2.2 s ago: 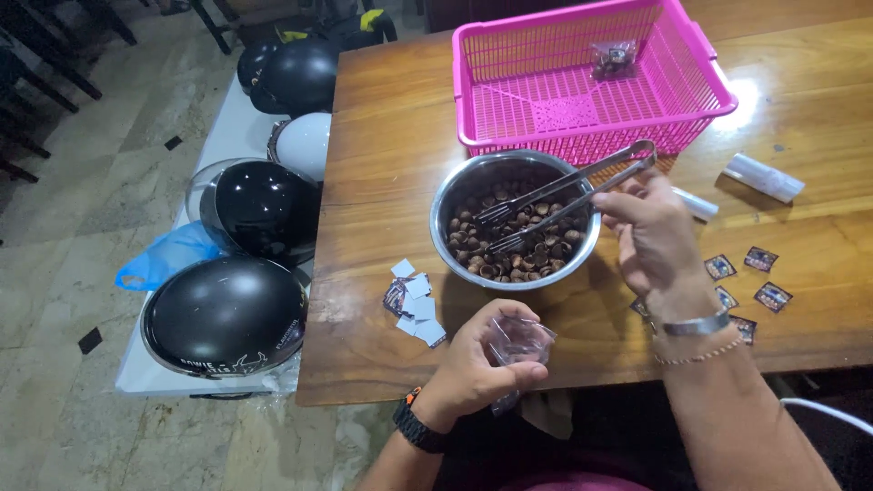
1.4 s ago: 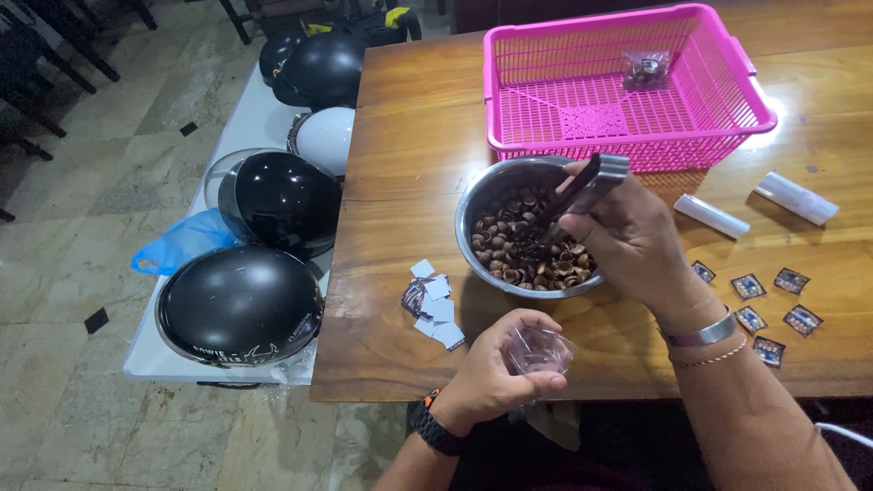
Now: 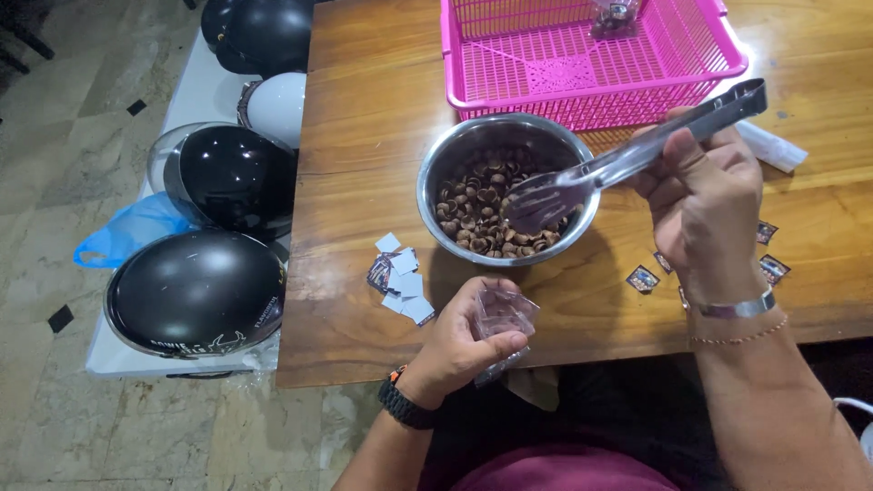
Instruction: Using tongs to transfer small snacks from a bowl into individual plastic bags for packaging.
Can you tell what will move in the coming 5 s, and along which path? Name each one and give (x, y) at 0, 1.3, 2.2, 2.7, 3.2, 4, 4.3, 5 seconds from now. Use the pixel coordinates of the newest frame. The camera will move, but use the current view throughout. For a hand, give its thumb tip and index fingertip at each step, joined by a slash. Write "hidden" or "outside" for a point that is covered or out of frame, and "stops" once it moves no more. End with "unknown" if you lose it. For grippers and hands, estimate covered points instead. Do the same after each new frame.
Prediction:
metal tongs: (634, 153) (601, 253) (627, 243) (649, 240) (688, 148) (566, 164) (603, 153) (631, 151)
small clear plastic bag: (502, 322) (501, 329) (504, 306) (507, 305) (504, 305) (488, 301) stops
left hand: (525, 339)/(513, 294) (527, 343)/(516, 297) (505, 328)/(501, 283) (496, 315)/(509, 274) (481, 313)/(502, 275) (469, 305)/(487, 266) stops
right hand: (678, 122)/(669, 124) (587, 283)/(594, 226) (614, 271)/(629, 198) (631, 273)/(659, 187) (707, 144)/(753, 101) (555, 168)/(582, 150) (598, 147)/(628, 136) (637, 141)/(667, 123)

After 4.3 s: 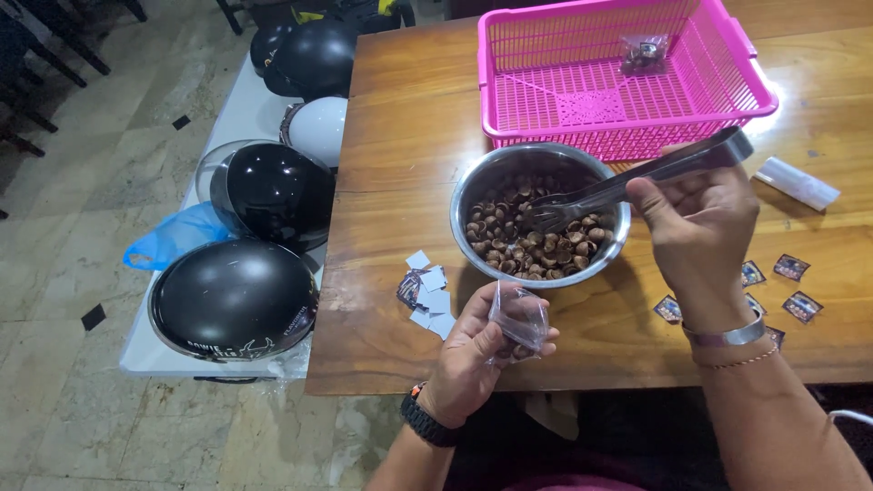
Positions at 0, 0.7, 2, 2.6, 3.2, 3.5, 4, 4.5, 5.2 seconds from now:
metal tongs: (636, 183) (664, 182) (676, 244) (687, 240) (586, 188) (601, 185) (647, 177) (659, 179) (658, 181)
right hand: (630, 177)/(661, 168) (669, 173)/(700, 157) (707, 243)/(710, 205) (713, 245)/(730, 182) (573, 204)/(595, 175) (592, 191)/(626, 166) (645, 173)/(684, 149) (655, 175)/(693, 153) (657, 178)/(696, 155)

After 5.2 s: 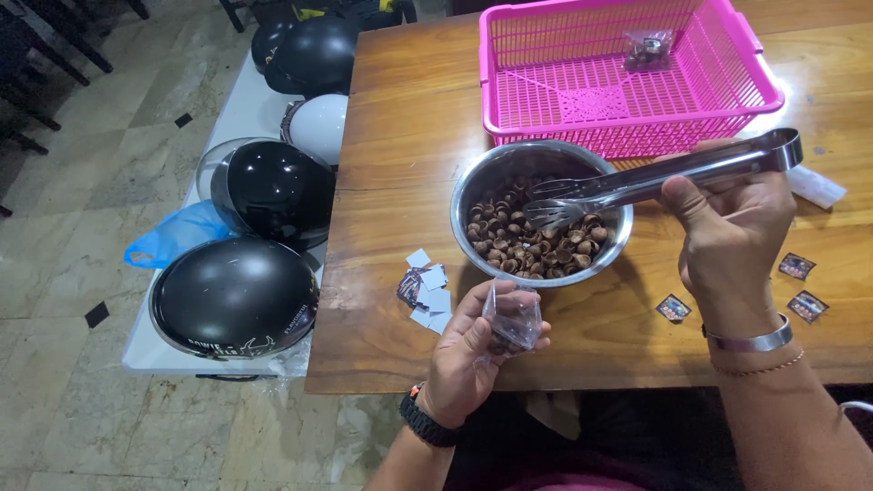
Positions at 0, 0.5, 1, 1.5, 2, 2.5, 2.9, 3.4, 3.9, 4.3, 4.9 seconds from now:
metal tongs: (662, 179) (662, 180) (662, 180) (666, 181) (675, 181) (672, 181) (672, 201) (650, 234) (693, 199) (595, 200) (647, 183)
right hand: (660, 175)/(700, 152) (663, 177)/(703, 153) (664, 178)/(703, 155) (667, 177)/(710, 159) (680, 172)/(720, 156) (679, 171)/(709, 162) (719, 187)/(713, 164) (673, 243)/(678, 193) (706, 205)/(744, 159) (582, 210)/(606, 179) (641, 178)/(672, 166)

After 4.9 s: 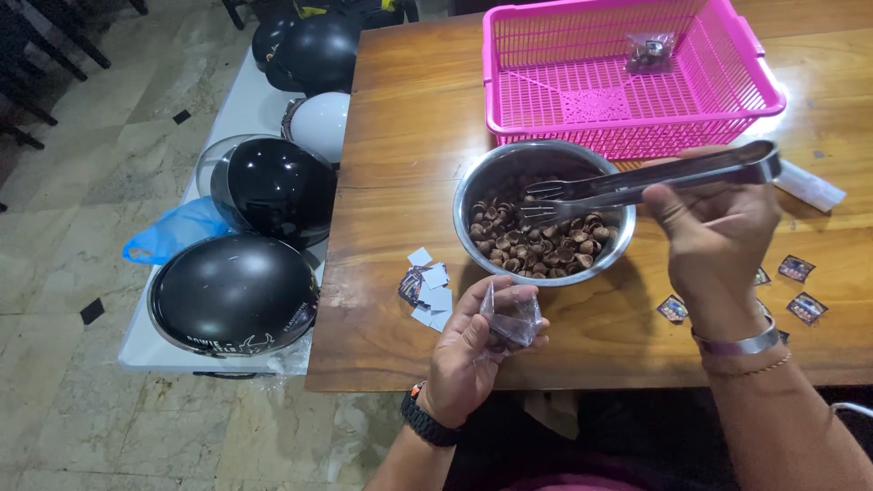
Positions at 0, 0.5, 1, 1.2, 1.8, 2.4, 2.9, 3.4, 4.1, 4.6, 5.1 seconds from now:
metal tongs: (649, 184) (684, 206) (665, 238) (664, 243) (621, 206) (658, 189) (641, 241) (635, 208) (611, 211) (641, 204) (651, 205)
right hand: (643, 179)/(675, 167) (726, 198)/(725, 170) (694, 242)/(696, 196) (697, 253)/(689, 192) (618, 209)/(647, 181) (680, 176)/(700, 174) (676, 244)/(676, 198) (633, 211)/(664, 181) (602, 217)/(628, 191) (638, 205)/(672, 176) (650, 207)/(684, 179)

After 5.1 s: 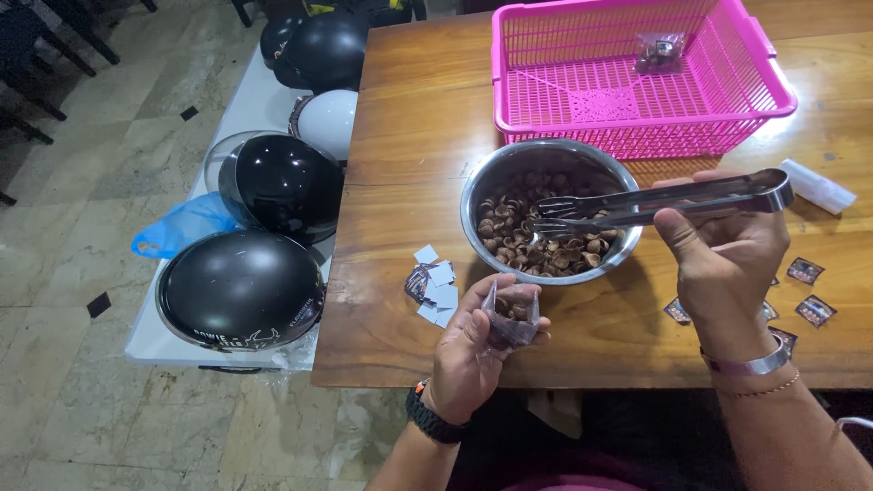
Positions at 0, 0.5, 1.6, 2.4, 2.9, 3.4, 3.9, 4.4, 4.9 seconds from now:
metal tongs: (660, 206) (682, 200) (702, 205) (604, 229) stops
small clear plastic bag: (511, 316) (509, 313) (511, 314) (516, 333) (561, 437) (558, 451) (553, 447) stops
left hand: (481, 313)/(512, 280) (479, 309)/(509, 279) (480, 309)/(510, 278) (480, 324)/(516, 294) (540, 441)/(572, 400) (573, 476)/(580, 409) (573, 469)/(583, 414) (573, 471)/(579, 433) (566, 461)/(572, 443)
right hand: (659, 208)/(694, 180) (685, 197)/(725, 175) (710, 214)/(749, 175) (651, 312)/(694, 280) (569, 447)/(573, 440) (567, 460)/(560, 448) (567, 451)/(567, 455) (572, 447)/(567, 437) (566, 453)/(573, 453)

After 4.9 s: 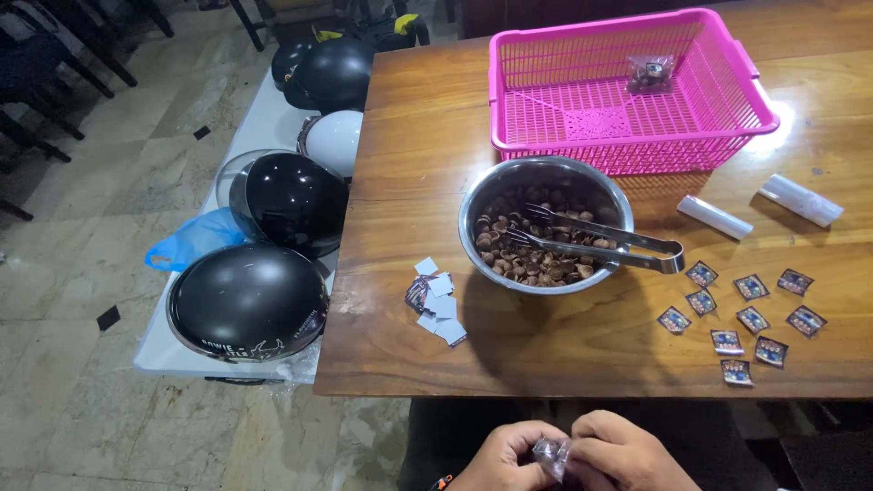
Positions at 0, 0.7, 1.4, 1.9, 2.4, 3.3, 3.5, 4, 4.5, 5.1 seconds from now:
small clear plastic bag: (551, 457) (546, 455) (558, 455) (552, 451) (558, 466) (553, 468) (556, 469) (554, 457) (550, 372) (547, 325)
left hand: (565, 471)/(571, 453) (556, 458)/(558, 450) (558, 450)/(562, 450) (549, 470)/(558, 433) (556, 466)/(550, 460) (537, 462)/(523, 474) (519, 458)/(522, 475) (549, 483)/(547, 415) (536, 384)/(543, 359) (535, 343)/(540, 321)
right hand: (565, 462)/(572, 463) (566, 466)/(564, 463) (564, 465)/(571, 466) (570, 463)/(570, 465) (563, 480)/(567, 481) (558, 487)/(576, 480) outside/(567, 484) (565, 481)/(581, 472) (556, 398)/(561, 348) (558, 344)/(555, 332)

